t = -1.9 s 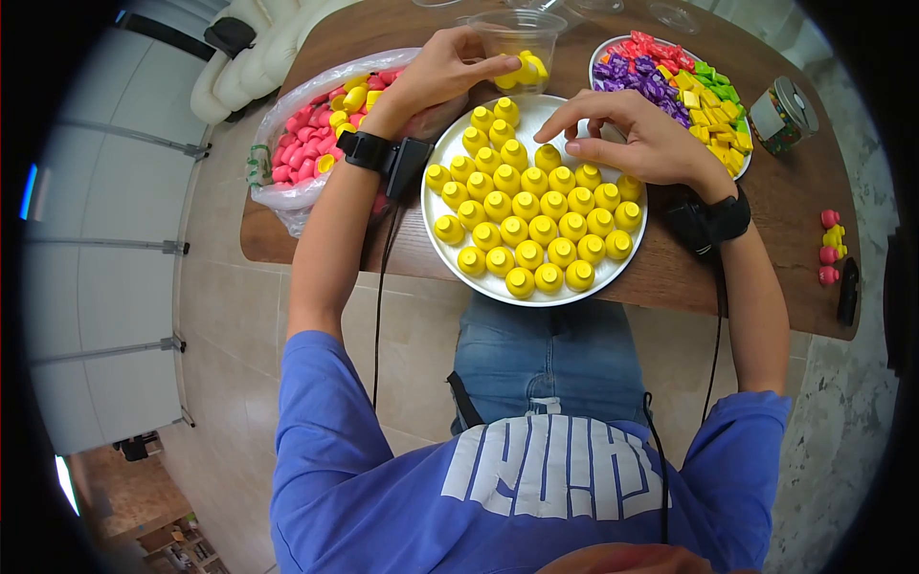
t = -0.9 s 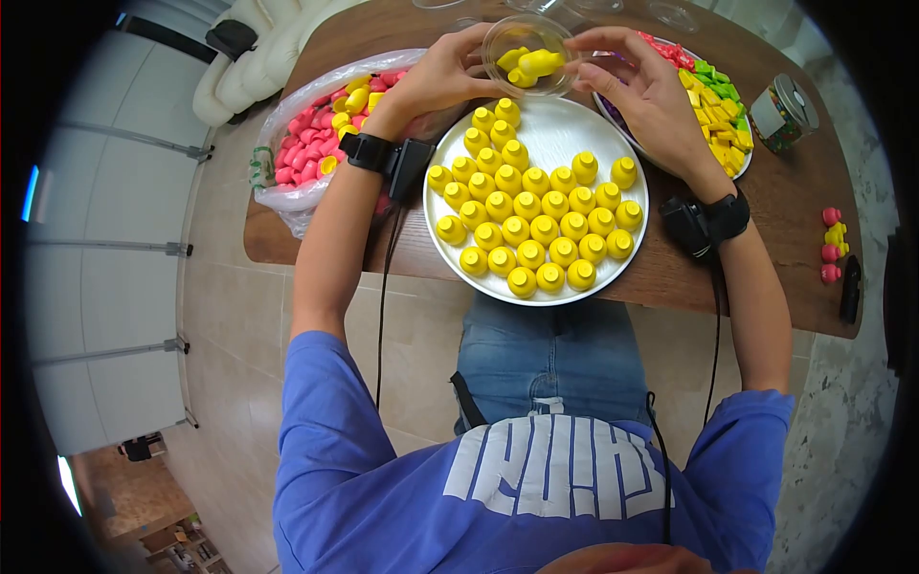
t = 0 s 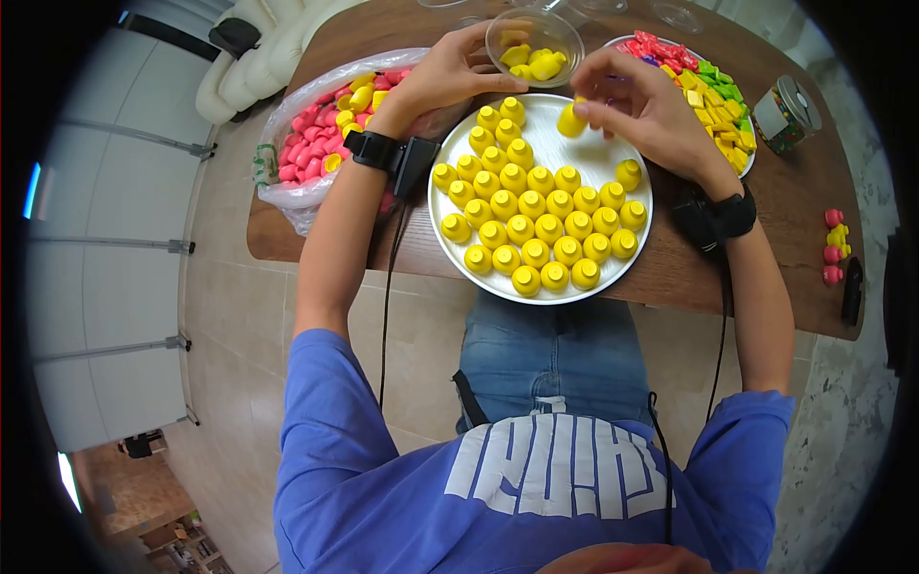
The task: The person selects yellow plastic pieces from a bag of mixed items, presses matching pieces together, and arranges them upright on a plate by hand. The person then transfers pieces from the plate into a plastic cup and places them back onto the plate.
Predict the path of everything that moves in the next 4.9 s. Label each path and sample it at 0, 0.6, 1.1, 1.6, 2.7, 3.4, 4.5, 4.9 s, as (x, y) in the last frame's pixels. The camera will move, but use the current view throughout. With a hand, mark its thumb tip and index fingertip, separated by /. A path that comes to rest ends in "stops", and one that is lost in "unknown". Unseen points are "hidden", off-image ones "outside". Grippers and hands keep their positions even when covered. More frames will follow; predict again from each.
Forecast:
yellow bottle-shaped piece: (627, 174) (627, 174) (625, 172) (561, 72) hidden hidden hidden hidden
yellow bottle-shaped piece: (567, 178) (567, 178) (567, 178) (567, 178) (566, 127) hidden hidden hidden
yellow bottle-shaped piece: (520, 152) (520, 152) (520, 152) (520, 152) (520, 152) (520, 152) (569, 135) (556, 67)
left hand: (524, 83)/(527, 32) (523, 74)/(520, 43) (518, 59)/(515, 38) (522, 88)/(526, 31) (525, 79)/(524, 36) (524, 78)/(522, 47) (533, 91)/(540, 30) (535, 90)/(547, 35)
right hand: (580, 122)/(576, 95) (597, 113)/(586, 89) (621, 174)/(616, 148) (591, 88)/(591, 71) (578, 125)/(566, 107) (582, 117)/(571, 100) (586, 126)/(564, 111) (592, 86)/(571, 54)

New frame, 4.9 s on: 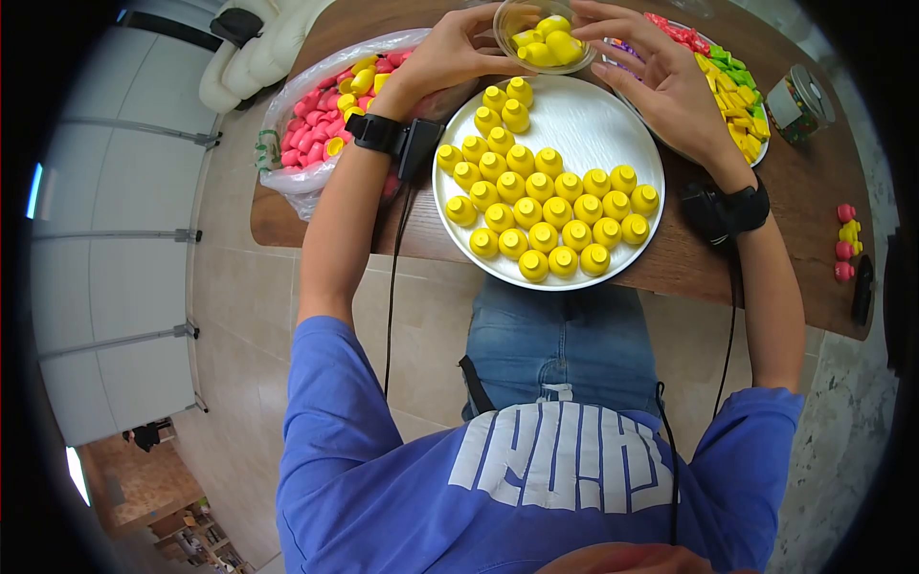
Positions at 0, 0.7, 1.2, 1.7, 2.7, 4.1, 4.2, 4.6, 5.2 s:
clear plastic cup: (544, 36) (535, 34) (538, 31) (540, 33) (545, 33) (544, 27) (531, 17) outside (301, 104)
yellow bottle-shaped piece: (515, 116) (516, 117) (536, 125) (580, 119) (590, 151) (532, 12) hidden hidden hidden
left hand: (542, 69)/(554, 14) (522, 37)/(517, 38) (531, 57)/(531, 19) (535, 65)/(538, 13) (535, 63)/(544, 18) (535, 48)/(546, 17) (525, 33)/(530, 3) outside (319, 127)/(295, 81)
right hand: (601, 65)/(578, 32) (579, 165)/(532, 118) (571, 152)/(539, 110) (587, 132)/(572, 107) (592, 150)/(575, 125) (605, 51)/(600, 18) (609, 44)/(606, 17) (614, 63)/(616, 53) (613, 75)/(613, 65)

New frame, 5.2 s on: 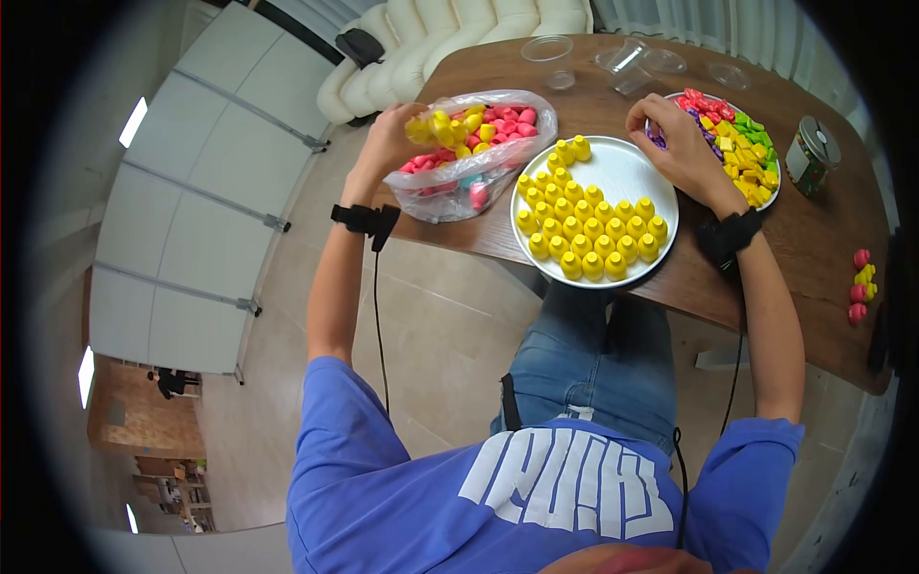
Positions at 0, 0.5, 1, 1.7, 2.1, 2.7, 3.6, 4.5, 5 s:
clear plastic cup: (428, 126) (425, 115) (505, 95) (600, 91) (597, 99) (598, 101) (597, 108) (587, 98) (583, 95)
yellow bottle-shaped piece: (580, 148) (580, 148) (580, 148) (580, 148) (578, 148) (610, 160) (601, 122) stops
left hand: (438, 146)/(426, 109) (415, 136)/(416, 98) (508, 130)/(478, 88) (593, 116)/(595, 73) (592, 122)/(594, 90) (591, 130)/(597, 96) (586, 131)/(601, 86) (586, 123)/(588, 82) (586, 120)/(584, 81)
right hand: (639, 134)/(639, 126) (641, 136)/(641, 132) (628, 157)/(617, 135) (621, 161)/(605, 144) (599, 178)/(580, 151) (615, 160)/(603, 147) (624, 129)/(623, 113) (603, 163)/(596, 149) (585, 167)/(564, 147)

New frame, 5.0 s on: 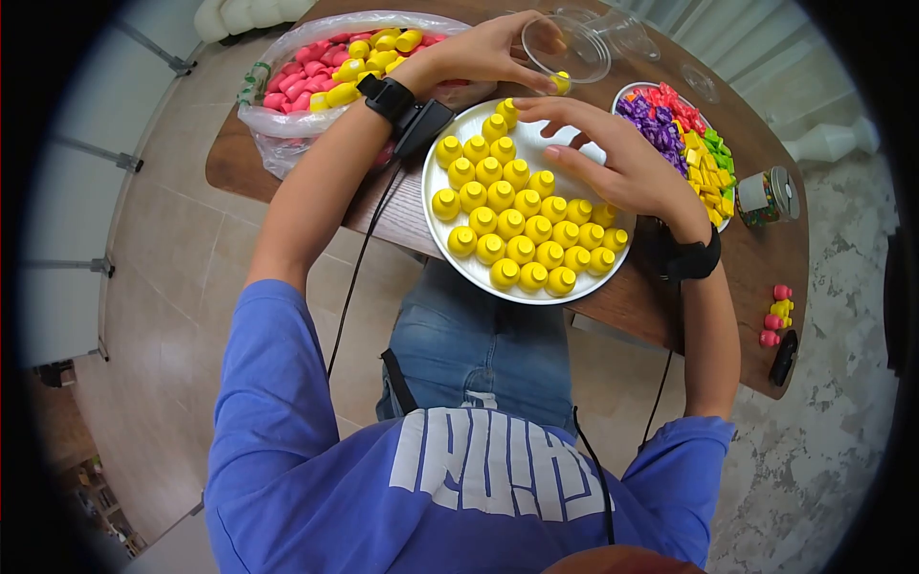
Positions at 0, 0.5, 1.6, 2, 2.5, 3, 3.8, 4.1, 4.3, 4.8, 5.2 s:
yellow bottle-shaped piece: (560, 83) hidden (550, 82) (553, 84) (539, 77) (545, 57) (545, 60) (545, 59) (547, 57) (548, 58) hidden
yellow bottle-shaped piece: (507, 112) (530, 120) (583, 88) (569, 79) (561, 83) (559, 69) (560, 75) (556, 76) (555, 76) hidden hidden
yellow bottle-shaped piece: (494, 128) (494, 128) (494, 128) (494, 128) (494, 128) (494, 128) (545, 134) (563, 151) (575, 125) (553, 78) hidden
right hand: (554, 151)/(530, 117) (540, 126)/(520, 106) (597, 90)/(584, 64) (801, 116)/(794, 97) unknown

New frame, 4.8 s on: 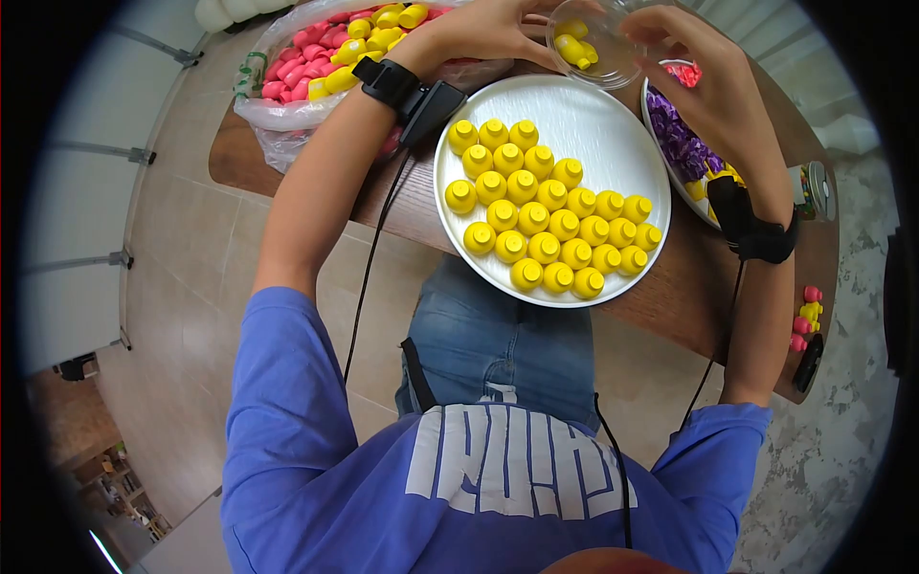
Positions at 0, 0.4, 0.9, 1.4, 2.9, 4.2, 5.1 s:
yellow bottle-shaped piece: (524, 135) (524, 135) (552, 138) (614, 66) hidden hidden hidden
yellow bottle-shaped piece: (538, 161) (538, 161) (538, 161) (538, 161) (569, 145) hidden hidden
yellow bottle-shaped piece: (567, 172) (567, 172) (567, 172) (567, 172) (567, 172) (575, 175) (588, 59)
left hand: (575, 74)/(611, 10) (584, 54)/(581, 22) (580, 64)/(589, 18) (580, 74)/(607, 9) (570, 73)/(604, 13) (579, 44)/(576, 21) (580, 75)/(603, 14)
right hand: (647, 60)/(639, 28) (605, 113)/(585, 90) (572, 139)/(556, 125) (628, 80)/(618, 40) (590, 145)/(581, 130) (590, 175)/(586, 154) (644, 68)/(643, 52)

